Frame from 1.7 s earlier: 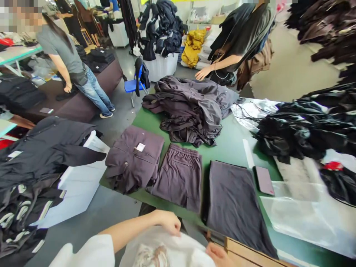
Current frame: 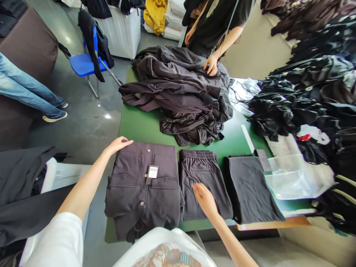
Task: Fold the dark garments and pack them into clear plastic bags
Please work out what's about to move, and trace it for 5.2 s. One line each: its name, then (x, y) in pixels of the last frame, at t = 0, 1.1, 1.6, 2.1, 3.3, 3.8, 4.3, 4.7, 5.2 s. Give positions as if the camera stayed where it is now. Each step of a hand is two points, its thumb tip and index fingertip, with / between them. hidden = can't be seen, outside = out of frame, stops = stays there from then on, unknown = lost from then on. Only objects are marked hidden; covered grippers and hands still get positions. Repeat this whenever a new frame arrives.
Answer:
folded dark buttoned jacket with tag: (145, 189) (145, 189) (144, 187) (146, 187) (139, 195) (212, 199) (302, 205) (249, 189) (256, 193)
left hand: (133, 141)/(129, 142) (127, 144)/(125, 146) (129, 151)/(128, 150) (119, 153)/(129, 161) (117, 217)/(114, 209) unknown

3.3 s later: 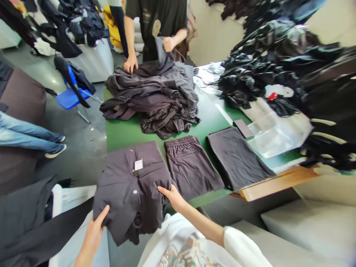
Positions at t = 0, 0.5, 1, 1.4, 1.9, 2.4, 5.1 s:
folded dark buttoned jacket with tag: (133, 191) (197, 174) (276, 153) (241, 159) (248, 160) (260, 163) (252, 158)

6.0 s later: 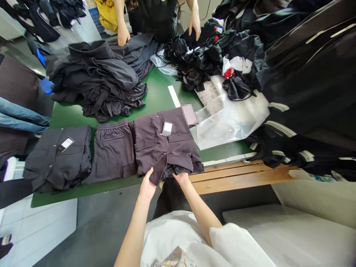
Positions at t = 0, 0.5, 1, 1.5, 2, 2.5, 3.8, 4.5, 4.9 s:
clear plastic packing bag: (228, 121) (228, 121) (228, 121) (228, 121) (225, 122) (275, 167) (110, 119) (126, 127) (145, 132)
left hand: (153, 168)/(156, 165) (143, 170)/(145, 170) (161, 169)/(159, 159) (168, 132)/(159, 123) (163, 126)/(155, 123) (221, 130)/(222, 138) (124, 122)/(132, 120) (122, 129)/(128, 125) (107, 141)/(111, 139)

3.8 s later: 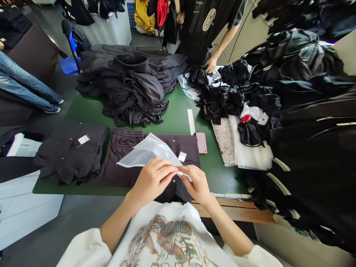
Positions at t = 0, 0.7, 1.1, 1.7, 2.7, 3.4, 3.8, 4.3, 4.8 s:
clear plastic packing bag: (151, 154) (160, 161) (169, 163) (171, 173) (164, 166) (174, 169) (186, 92) (177, 115) (175, 118)
left hand: (173, 174)/(179, 172) (157, 163)/(162, 161) (132, 159)/(134, 156) (130, 166)/(133, 168) (121, 176)/(123, 175) (138, 170)/(136, 166) (137, 84)/(135, 78) (160, 132)/(157, 132) (160, 131)/(159, 132)
right hand: (182, 174)/(176, 171) (191, 179)/(181, 175) (215, 175)/(209, 167) (216, 208)/(209, 205) (200, 181)/(201, 174) (212, 176)/(208, 165) (235, 90)/(237, 78) (194, 129)/(194, 129) (191, 130)/(191, 131)

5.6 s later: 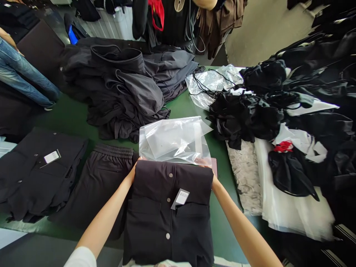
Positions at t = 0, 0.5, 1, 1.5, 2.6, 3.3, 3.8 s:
folded dark buttoned jacket with tag: (169, 211) (168, 212) (169, 212) (169, 212) (169, 212) (169, 212) (163, 206)
right hand: (198, 163)/(196, 158) (205, 162)/(206, 156) (204, 162)/(206, 164) (202, 165)/(203, 164) (206, 167)/(206, 168) (200, 169)/(200, 168) (196, 158)/(193, 159)

